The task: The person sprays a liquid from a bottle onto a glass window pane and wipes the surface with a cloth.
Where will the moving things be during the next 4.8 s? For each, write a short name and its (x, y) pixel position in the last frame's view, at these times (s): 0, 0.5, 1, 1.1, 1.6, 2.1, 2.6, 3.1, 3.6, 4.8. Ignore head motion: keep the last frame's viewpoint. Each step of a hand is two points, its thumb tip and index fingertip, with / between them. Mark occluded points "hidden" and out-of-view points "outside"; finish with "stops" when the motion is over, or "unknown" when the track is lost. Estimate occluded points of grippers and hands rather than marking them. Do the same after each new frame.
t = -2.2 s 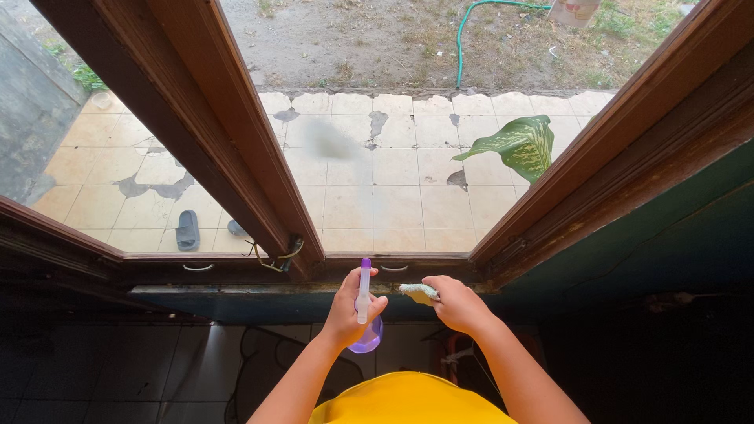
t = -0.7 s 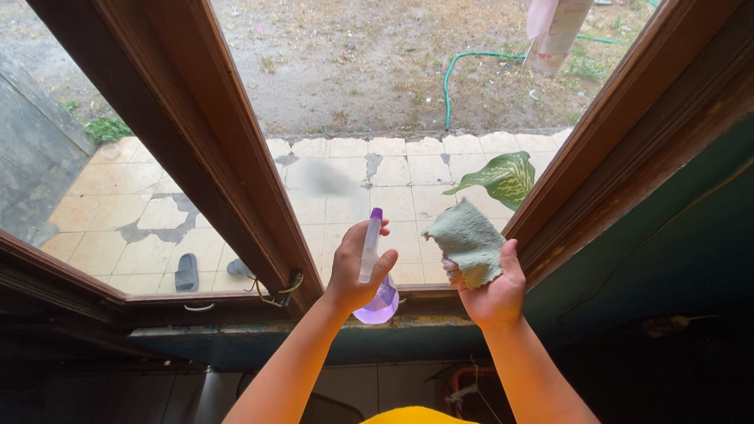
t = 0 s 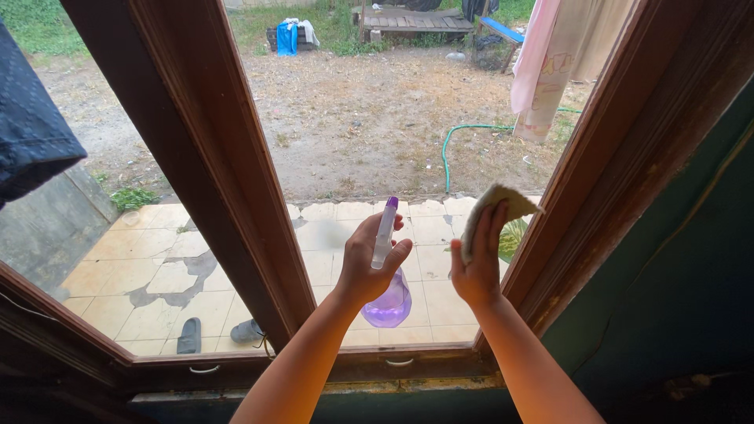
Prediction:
purple spray bottle: (385, 277) (379, 279) (334, 302) (331, 303) (323, 312) (295, 328) (334, 314) (384, 279) (364, 262) (294, 313)
pale green wiping cloth: (492, 214) (479, 232) (479, 124) (464, 112) (397, 246) (367, 105) (415, 220) (489, 218) (468, 175) (396, 28)
left hand: (407, 244)/(397, 216) (398, 244)/(391, 219) (348, 272)/(346, 247) (343, 274)/(341, 250) (332, 284)/(332, 261) (306, 301)/(305, 278) (343, 289)/(345, 261) (397, 249)/(400, 222) (379, 226)/(379, 198) (306, 278)/(307, 252)
right hand: (453, 240)/(490, 206) (448, 245)/(471, 218) (426, 153)/(458, 99) (403, 142)/(444, 82) (379, 264)/(356, 248) (332, 140)/(328, 94) (400, 232)/(378, 218) (453, 228)/(475, 199) (439, 194)/(431, 163) (365, 77)/(362, 21)

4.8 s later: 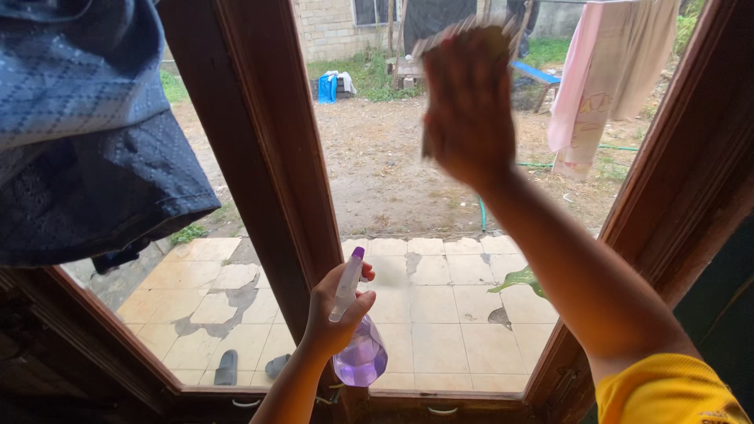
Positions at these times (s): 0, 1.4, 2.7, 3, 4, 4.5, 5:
purple spray bottle: (357, 330) (387, 303) (401, 262) (393, 266) (350, 282) (335, 286) (322, 289)
pale green wiping cloth: (465, 71) (576, 108) (581, 37) (492, 240) (433, 187) (408, 185) (412, 10)
left hand: (369, 296)/(369, 272) (401, 275)/(403, 248) (416, 228)/(416, 204) (409, 232)/(411, 207) (366, 248)/(368, 223) (349, 252)/(350, 229) (333, 253)/(335, 230)
right hand: (434, 113)/(435, 66) (537, 129)/(545, 85) (534, 67)/(563, 7) (466, 249)/(463, 224) (416, 209)/(399, 182) (386, 204)/(378, 171) (387, 46)/outside

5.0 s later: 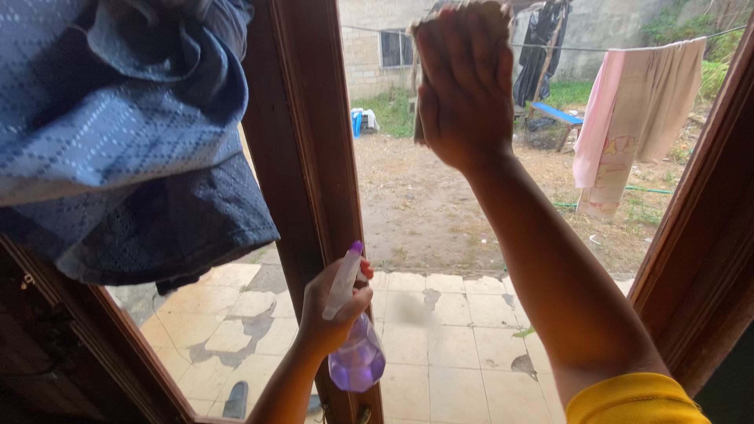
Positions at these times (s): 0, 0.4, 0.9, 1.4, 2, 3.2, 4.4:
purple spray bottle: (355, 330) (368, 327) (411, 321) (466, 292) (531, 182) (370, 230) (337, 243)
pale green wiping cloth: (462, 57) (415, 239) (643, 44) (562, 145) (623, 169) (530, 159) outside
left hand: (366, 292)/(368, 267) (375, 292)/(378, 266) (422, 286)/(425, 259) (492, 254)/(493, 224) (567, 119)/(567, 102) (384, 171)/(385, 153) (346, 184)/(350, 164)
right hand: (433, 89)/(427, 36) (401, 262)/(382, 236) (593, 60)/outside (527, 174)/(526, 129) (571, 189)/(599, 142) (505, 181)/(495, 138) outside

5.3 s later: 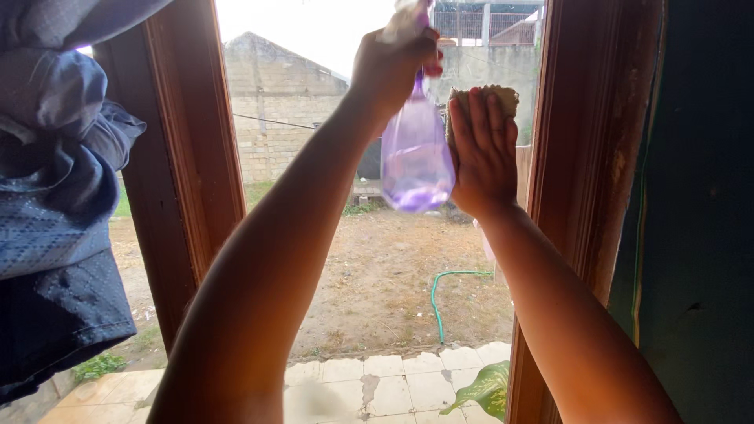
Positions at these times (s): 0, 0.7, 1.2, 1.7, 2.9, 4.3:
purple spray bottle: (415, 118) (268, 150) (275, 209) (271, 222) (312, 271) (282, 332)
pale green wiping cloth: (483, 124) (499, 4) (361, 5) (225, 6) (443, 78) (442, 113)
left hand: (428, 42)/(431, 32) (271, 80)/(269, 62) (274, 146)/(280, 131) (284, 167)/(289, 152) (323, 221)/(323, 205) (294, 289)/(299, 265)
right hand: (448, 145)/(457, 100) (465, 21)/outside (356, 19)/outside (222, 27)/outside (461, 66)/(465, 67) (426, 140)/(423, 107)

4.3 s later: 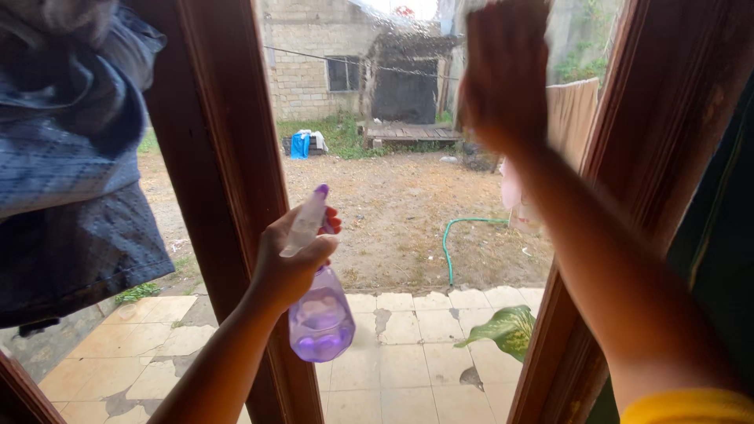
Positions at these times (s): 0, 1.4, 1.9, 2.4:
purple spray bottle: (318, 286) (276, 294) (267, 304) (313, 306)
pale green wiping cloth: (504, 53) (363, 3) (333, 185) (541, 116)
left hand: (331, 243)/(335, 218) (293, 250)/(303, 219) (282, 260)/(291, 231) (327, 274)/(338, 242)
right hand: (480, 86)/(483, 45) (351, 19)/(358, 13) (329, 209)/(301, 179) (508, 149)/(513, 113)

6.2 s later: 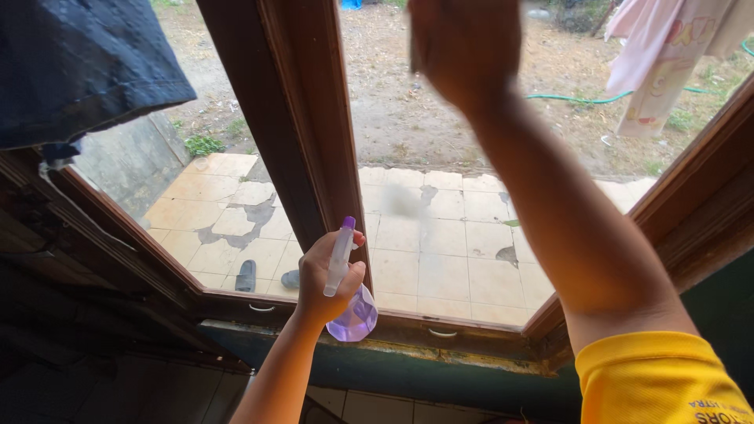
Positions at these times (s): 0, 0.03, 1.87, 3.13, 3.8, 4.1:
purple spray bottle: (349, 294) (350, 292) (409, 322) (381, 329) (429, 333) (416, 336)
pale green wiping cloth: hidden hidden (495, 171) (454, 236) (532, 271) (579, 205)
left hand: (359, 264)/(357, 239) (359, 264)/(359, 239) (419, 300)/(420, 281) (391, 308)/(388, 287) (442, 313)/(443, 297) (427, 315)/(426, 297)

